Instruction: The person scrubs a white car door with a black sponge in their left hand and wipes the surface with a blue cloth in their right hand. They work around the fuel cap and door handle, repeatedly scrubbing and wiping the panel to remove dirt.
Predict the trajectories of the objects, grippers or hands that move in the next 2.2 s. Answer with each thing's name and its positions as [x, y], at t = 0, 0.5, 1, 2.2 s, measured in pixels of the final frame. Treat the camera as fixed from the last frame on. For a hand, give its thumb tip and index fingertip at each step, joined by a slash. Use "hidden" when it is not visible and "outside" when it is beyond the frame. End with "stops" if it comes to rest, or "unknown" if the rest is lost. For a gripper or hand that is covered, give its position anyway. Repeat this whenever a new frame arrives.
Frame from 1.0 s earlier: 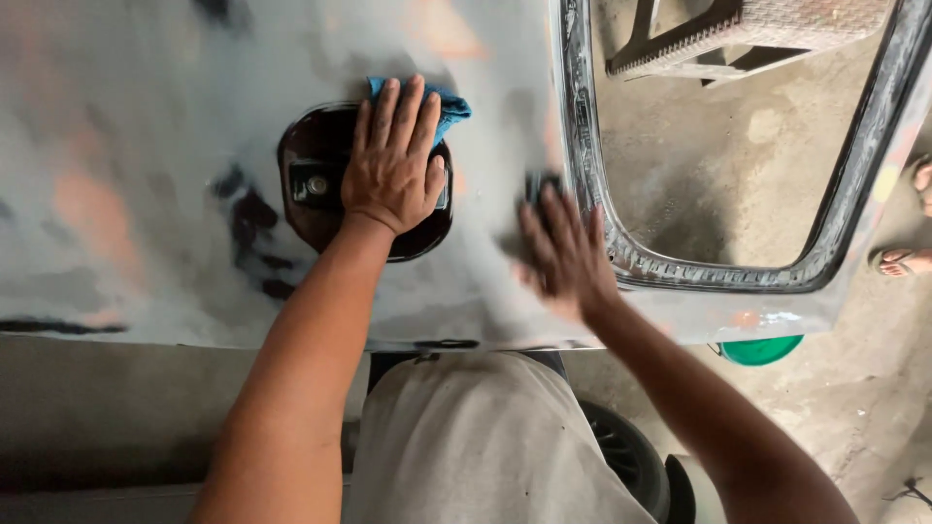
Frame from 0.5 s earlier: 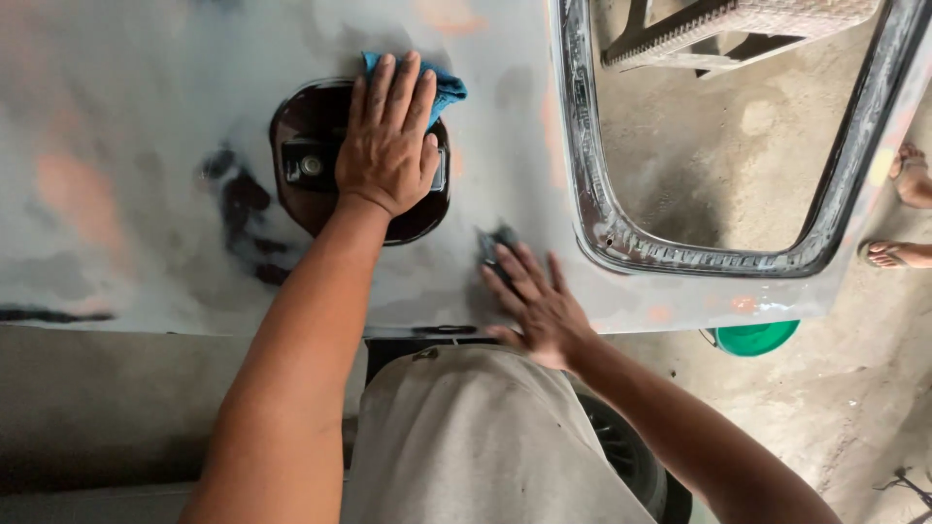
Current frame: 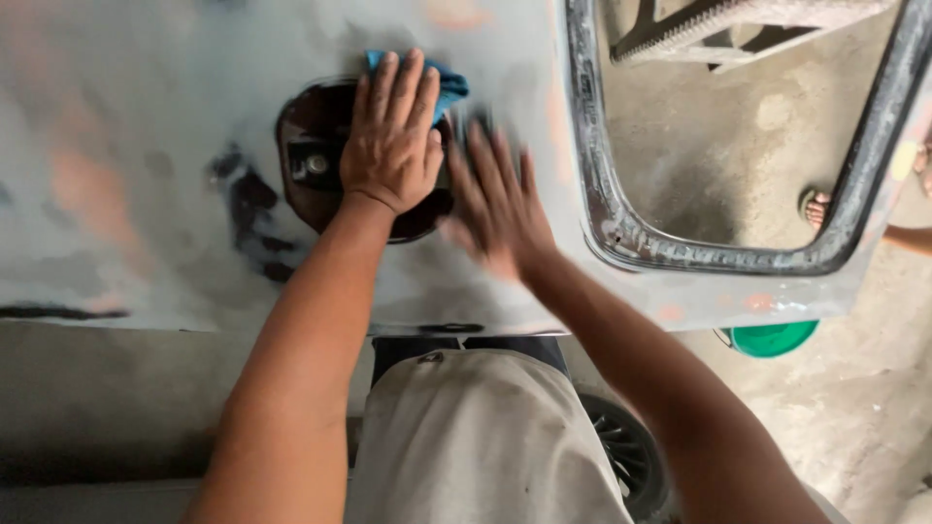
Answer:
blue cloth: [425, 79] [430, 75] [426, 75] [590, 279]
black sponge: [473, 137] [510, 25] [575, 192] [703, 288]
left hand: [432, 123]/[429, 63] [436, 128]/[431, 64] [445, 123]/[442, 65] [578, 318]/[610, 303]
right hand: [442, 222]/[457, 148] [446, 134]/[480, 58] [536, 261]/[562, 198] [647, 308]/[684, 286]

